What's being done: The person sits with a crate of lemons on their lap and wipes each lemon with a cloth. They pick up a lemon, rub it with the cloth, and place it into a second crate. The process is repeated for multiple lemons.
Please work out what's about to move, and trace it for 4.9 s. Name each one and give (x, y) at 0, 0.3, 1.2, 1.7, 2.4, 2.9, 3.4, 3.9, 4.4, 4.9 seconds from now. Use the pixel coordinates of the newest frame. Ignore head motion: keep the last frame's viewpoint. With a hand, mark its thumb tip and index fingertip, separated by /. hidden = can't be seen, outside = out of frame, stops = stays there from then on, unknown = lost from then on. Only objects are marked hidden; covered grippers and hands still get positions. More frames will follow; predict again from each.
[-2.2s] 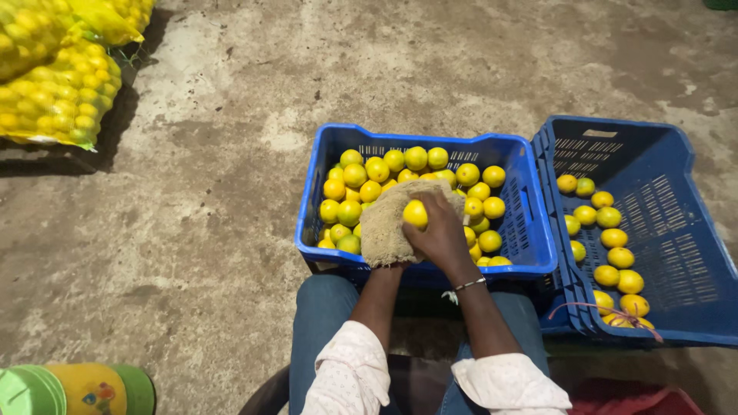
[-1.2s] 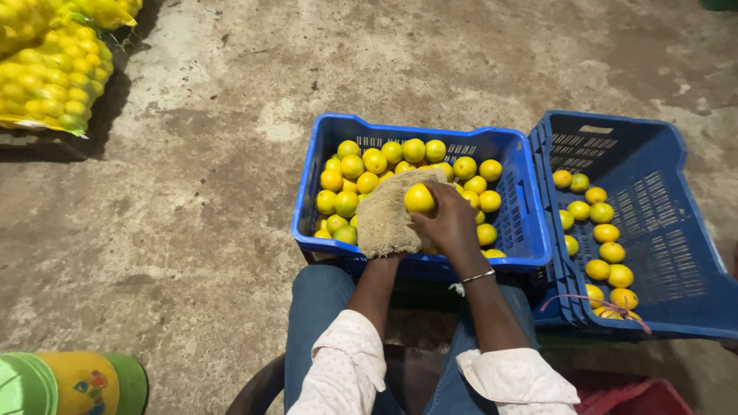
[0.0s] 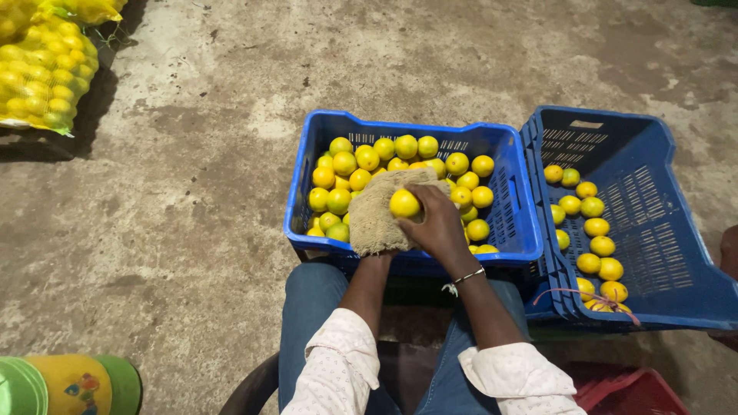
yellow lemon: (405, 204) (410, 203) (418, 209) (571, 254) stops
right hand: (399, 221)/(409, 184) (399, 222)/(410, 184) (416, 226)/(416, 195) (441, 223)/(443, 211) (433, 250)/(431, 243) (438, 226)/(447, 216) (399, 211)/(406, 192) (394, 213)/(404, 186) stops

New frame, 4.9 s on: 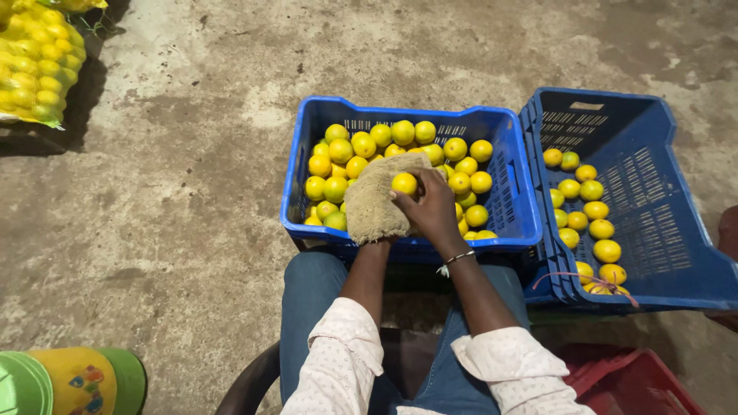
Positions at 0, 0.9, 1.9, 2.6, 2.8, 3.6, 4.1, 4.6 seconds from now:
left hand: (380, 172)/(402, 163) (378, 173)/(398, 160) (377, 175)/(400, 163) (381, 178)/(406, 169) (382, 179)/(399, 164) (401, 186)/(402, 169) (384, 180)/(403, 168) (384, 180)/(401, 169)

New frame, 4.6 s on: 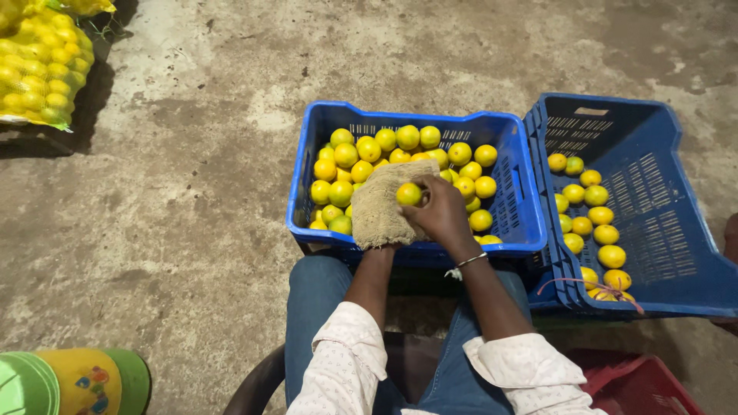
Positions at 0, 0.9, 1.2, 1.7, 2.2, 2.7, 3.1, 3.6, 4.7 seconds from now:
beige burlap cloth: (387, 204) (389, 203) (390, 203) (386, 203) (390, 202) (392, 203) (404, 205) (394, 199) (388, 199)
small yellow-green lemon: (408, 195) (413, 192) (416, 188) (395, 198) (415, 188) (418, 193) (613, 190) (618, 211) (618, 211)
left hand: (387, 181)/(404, 171) (382, 183)/(404, 173) (403, 188)/(402, 173) (381, 182)/(400, 171) (386, 186)/(400, 174) (394, 187)/(400, 172) (398, 186)/(397, 172) (392, 183)/(388, 170) (388, 183)/(384, 171)
right hand: (402, 210)/(416, 182) (398, 211)/(410, 180) (399, 207)/(413, 173) (390, 211)/(401, 181) (401, 201)/(419, 173) (403, 203)/(419, 175) (506, 193)/(502, 175) (435, 234)/(436, 222) (436, 204)/(436, 203)

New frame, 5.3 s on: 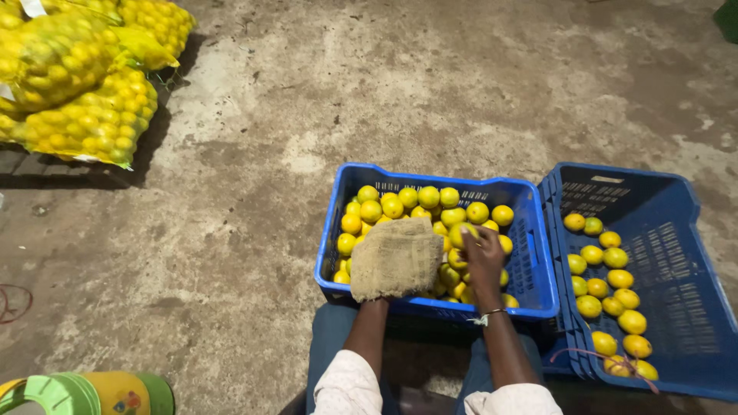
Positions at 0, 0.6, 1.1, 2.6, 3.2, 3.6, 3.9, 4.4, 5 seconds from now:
beige burlap cloth: (395, 259) (386, 251) stops
greenish lemon: (462, 235) (405, 244) (404, 248) (391, 252) (404, 235) (401, 238) (401, 237) (408, 239) (400, 247)
left hand: (398, 239)/(393, 223) (382, 234)/(393, 221) (373, 231)/(387, 220) (378, 232)/(391, 220) (399, 238)/(392, 218) (377, 230)/(386, 217) (371, 230)/(386, 219) (408, 245)/(397, 221) (381, 230)/(391, 217)
right hand: (460, 231)/(467, 227) (394, 262)/(405, 233) (395, 259)/(399, 233) (386, 262)/(394, 234) (397, 254)/(407, 223) (395, 257)/(397, 222) (394, 243)/(404, 216) (397, 253)/(408, 222) (395, 251)/(405, 232)

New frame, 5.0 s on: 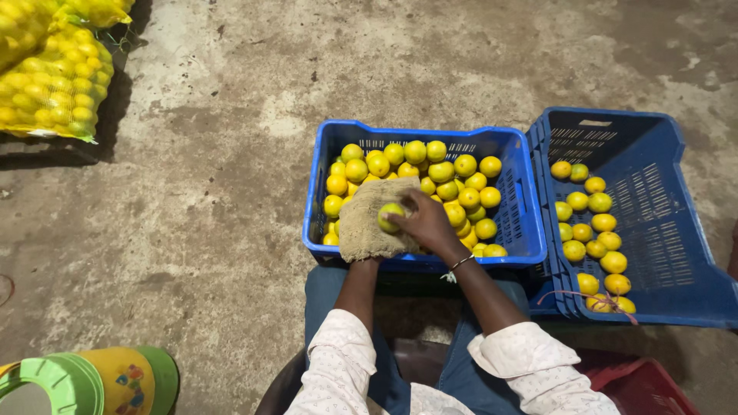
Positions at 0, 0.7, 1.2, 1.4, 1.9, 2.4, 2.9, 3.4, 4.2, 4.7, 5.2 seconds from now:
greenish lemon: (391, 217) (384, 219) (395, 206) (389, 218) (390, 217) (401, 203) (388, 217) (387, 218) (393, 212) (399, 211) (386, 223)
left hand: (372, 201)/(381, 188) (367, 201)/(381, 189) (375, 203)/(383, 190) (364, 203)/(377, 189) (371, 201)/(385, 190) (376, 204)/(380, 189) (369, 204)/(379, 191) (398, 219)/(385, 194) (372, 205)/(377, 190) (391, 210)/(384, 191) (387, 204)/(382, 187)
right hand: (386, 222)/(396, 202) (383, 237)/(388, 207) (385, 225)/(397, 194) (385, 231)/(392, 200) (385, 234)/(394, 210) (388, 221)/(405, 193) (383, 231)/(393, 201) (387, 238)/(394, 209) (387, 232)/(397, 200) (392, 226)/(400, 196) (384, 238)/(391, 209)

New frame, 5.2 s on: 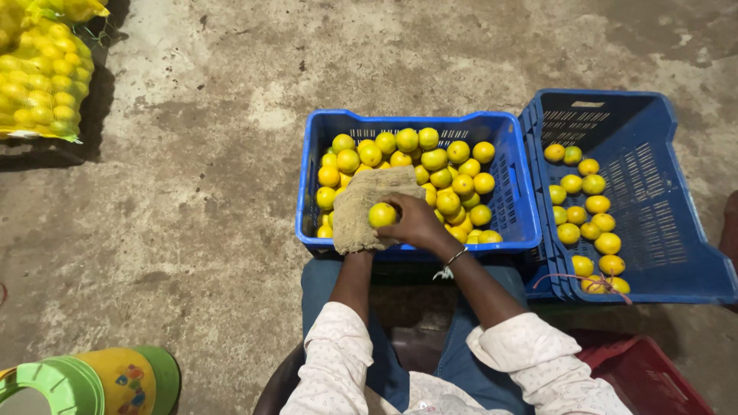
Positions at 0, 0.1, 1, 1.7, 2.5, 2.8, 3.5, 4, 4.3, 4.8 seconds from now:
greenish lemon: (382, 216) (391, 201) (391, 202) (466, 182) (600, 221) stops
yellow lemon: (447, 202) (447, 202) (447, 202) (447, 193) (446, 186) (379, 212) (390, 200) (393, 201) (394, 197) (392, 207)
left hand: (382, 197)/(377, 179) (379, 197)/(376, 180) (377, 198)/(375, 183) (384, 201)/(376, 182) (365, 196)/(370, 185) (354, 195)/(372, 183) (380, 201)/(377, 182) (390, 203)/(382, 183) (369, 199)/(374, 182) (391, 210)/(378, 189)
right hand: (380, 230)/(387, 202) (384, 219)/(395, 191) (384, 218)/(392, 186) (448, 199)/(436, 172) (430, 194)/(443, 178) (385, 215)/(390, 194) (385, 223)/(394, 188) (379, 220)/(391, 185) (385, 220)/(396, 186) (385, 224)/(394, 191)

